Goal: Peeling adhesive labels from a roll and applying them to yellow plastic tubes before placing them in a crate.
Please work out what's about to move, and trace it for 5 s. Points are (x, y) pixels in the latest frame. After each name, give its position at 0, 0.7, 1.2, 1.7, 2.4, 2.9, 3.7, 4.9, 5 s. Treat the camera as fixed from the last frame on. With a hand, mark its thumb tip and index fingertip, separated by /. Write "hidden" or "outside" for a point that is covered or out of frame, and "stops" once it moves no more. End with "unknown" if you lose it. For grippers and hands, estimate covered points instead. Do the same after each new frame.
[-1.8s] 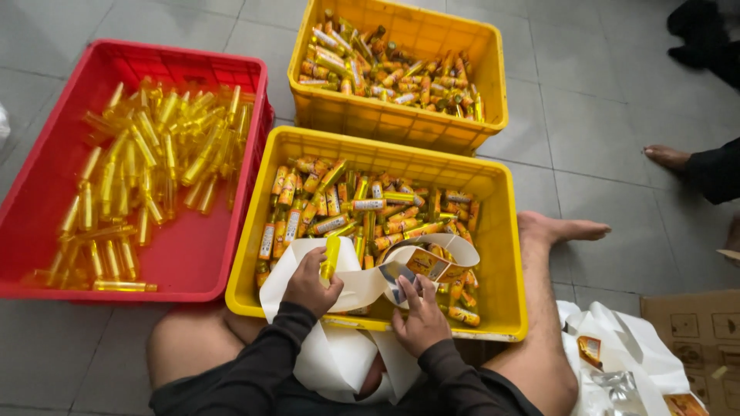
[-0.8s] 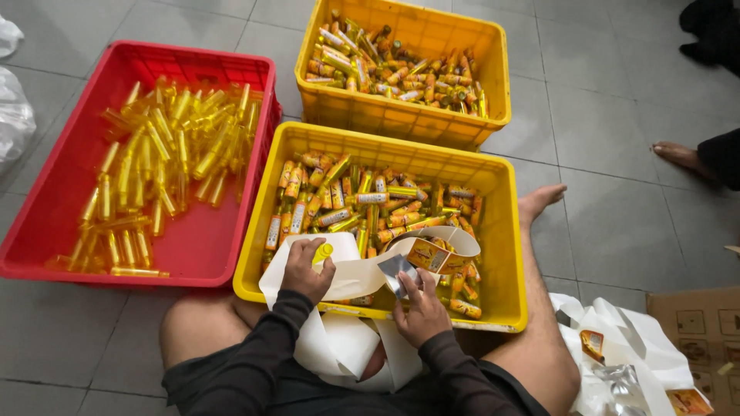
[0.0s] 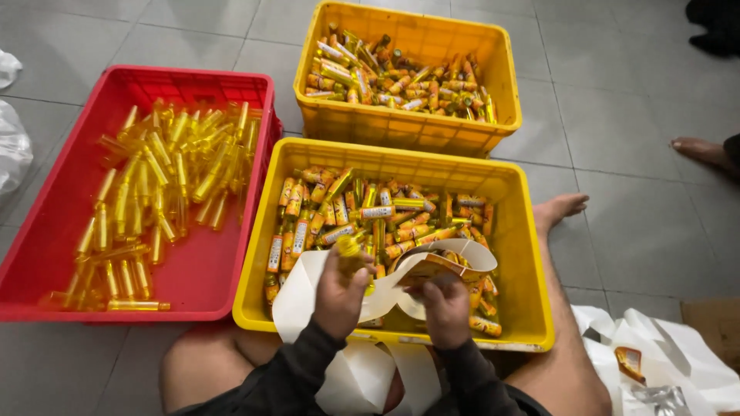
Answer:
yellow plastic tube: (350, 257) (376, 269) (373, 274) (380, 270) (379, 269) (377, 270) stops
orange adhesive label: (425, 270) (413, 281) (412, 288) (405, 282) (405, 275) (404, 280) (397, 279) (390, 285) (390, 284)
left hand: (364, 275)/(358, 242) (373, 281)/(376, 256) (374, 282)/(379, 259) (378, 281)/(377, 259) (373, 278)/(373, 257) (374, 272)/(376, 255) (373, 265)/(380, 263) (377, 281)/(380, 261) (379, 284)/(381, 263)
right hand: (430, 288)/(428, 289) (413, 280)/(417, 286) (409, 283)/(414, 287) (401, 286)/(408, 289) (410, 284)/(412, 281) (403, 277)/(405, 280) (394, 279)/(396, 279) (388, 284)/(392, 287) (388, 284)/(393, 287)

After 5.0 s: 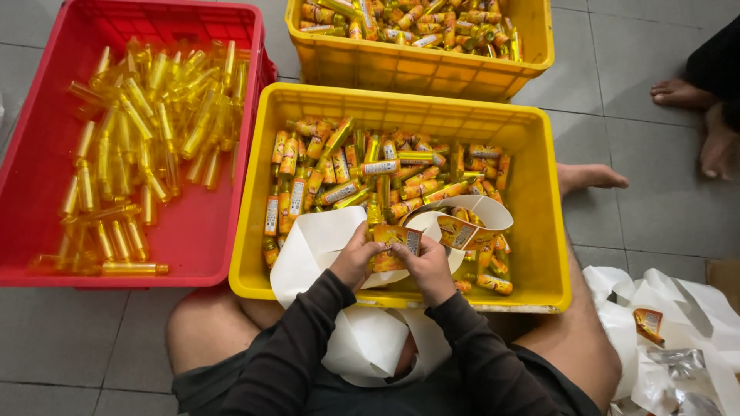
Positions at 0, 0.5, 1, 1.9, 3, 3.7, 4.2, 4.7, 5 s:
right hand: (393, 246)/(397, 249) (396, 246)/(399, 249) (396, 246)/(399, 245) (397, 244)/(401, 245) (398, 240)/(400, 244) (402, 239)/(404, 247) (420, 227)/(409, 240) stops

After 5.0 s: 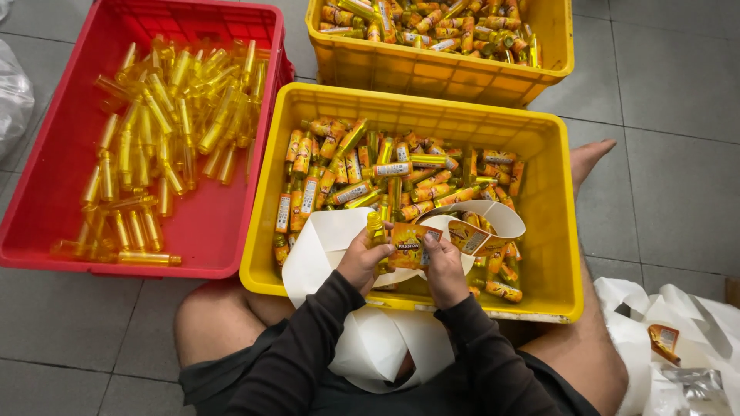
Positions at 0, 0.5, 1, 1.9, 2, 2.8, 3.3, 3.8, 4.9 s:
yellow plastic tube: (378, 237) (377, 238) (379, 236) (387, 238) (387, 238) (388, 239) stops
left hand: (394, 248)/(392, 225) (393, 245)/(391, 225) (385, 251)/(388, 224) (380, 236)/(385, 218) (380, 235)/(387, 217) (384, 242)/(390, 218) (395, 249)/(397, 221) (406, 264)/(403, 228) (398, 241)/(404, 226)
right hand: (430, 232)/(418, 244) (428, 231)/(418, 244) (410, 244)/(413, 247) (404, 244)/(410, 246) (403, 243)/(408, 246) (401, 243)/(405, 245) (401, 243)/(405, 248) (424, 233)/(415, 249) (421, 232)/(410, 240)

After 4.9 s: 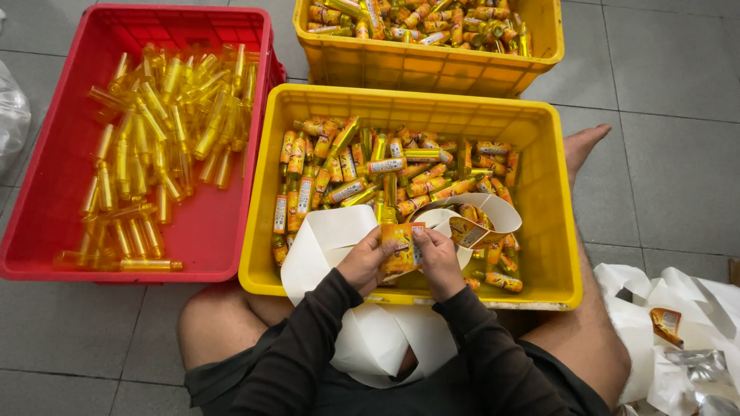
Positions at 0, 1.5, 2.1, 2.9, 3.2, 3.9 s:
left hand: (395, 239)/(401, 224) (389, 240)/(400, 228) (397, 243)/(402, 228) (393, 239)/(397, 228) (386, 234)/(388, 224) (385, 262)/(388, 224)
right hand: (418, 229)/(408, 237) (415, 230)/(403, 241) (416, 230)/(408, 239) (408, 230)/(403, 242) (406, 232)/(404, 239) (399, 241)/(399, 241)

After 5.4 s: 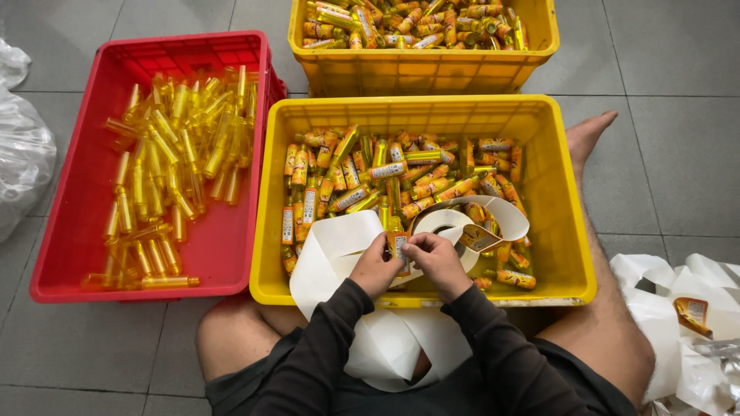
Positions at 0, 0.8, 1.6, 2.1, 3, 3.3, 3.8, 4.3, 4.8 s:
yellow plastic tube: (397, 245) (373, 231) (343, 214) (329, 218) stops
orange adhesive label: (398, 251) (376, 240) (346, 228) (328, 221) stops
orange adhesive label: hidden hidden hidden (465, 227) (435, 241) (433, 245) (432, 246) (414, 221) (407, 227)
left hand: (400, 262)/(396, 235) (364, 212)/(377, 213) (359, 188)/(369, 209) (430, 234)/(415, 205) (372, 265)/(384, 238) (424, 262)/(429, 212) (414, 247)/(408, 247) (408, 240)/(404, 235) (394, 252)/(397, 248)
right hand: (401, 247)/(405, 247) (414, 242)/(412, 242) (416, 241)/(413, 240) (437, 251)/(435, 251) (462, 240)/(453, 233) (455, 249)/(444, 241) (461, 242)/(462, 223) (402, 264)/(408, 229) (407, 252)/(405, 233)

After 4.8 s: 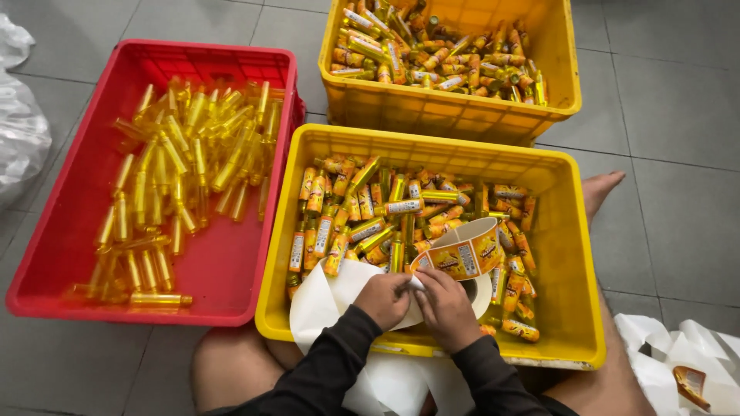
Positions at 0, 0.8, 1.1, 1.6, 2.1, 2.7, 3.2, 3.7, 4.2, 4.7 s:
orange adhesive label: (421, 268) (422, 272) (421, 277) (413, 284) (515, 267) (335, 300) (321, 279) (320, 260) (355, 271) (479, 289)
yellow plastic tube: hidden hidden hidden hidden (224, 197) (224, 197) (224, 197) (213, 198) (216, 206) (351, 296)
left hand: (405, 294)/(409, 290) (414, 297)/(418, 290) (412, 297)/(414, 287) (413, 294)/(417, 284) (401, 287)/(405, 261) (329, 326)/(292, 262) (218, 237)/(209, 216) (239, 216)/(230, 213) (215, 226)/(222, 225) (366, 299)/(361, 291)
right hand: (418, 294)/(417, 274) (423, 299)/(418, 285) (423, 300)/(421, 285) (424, 292)/(415, 286) (539, 283)/(532, 282) (359, 309)/(372, 247) (331, 292)/(326, 272) (316, 306)/(326, 261) (331, 304)/(345, 271) (462, 305)/(484, 275)

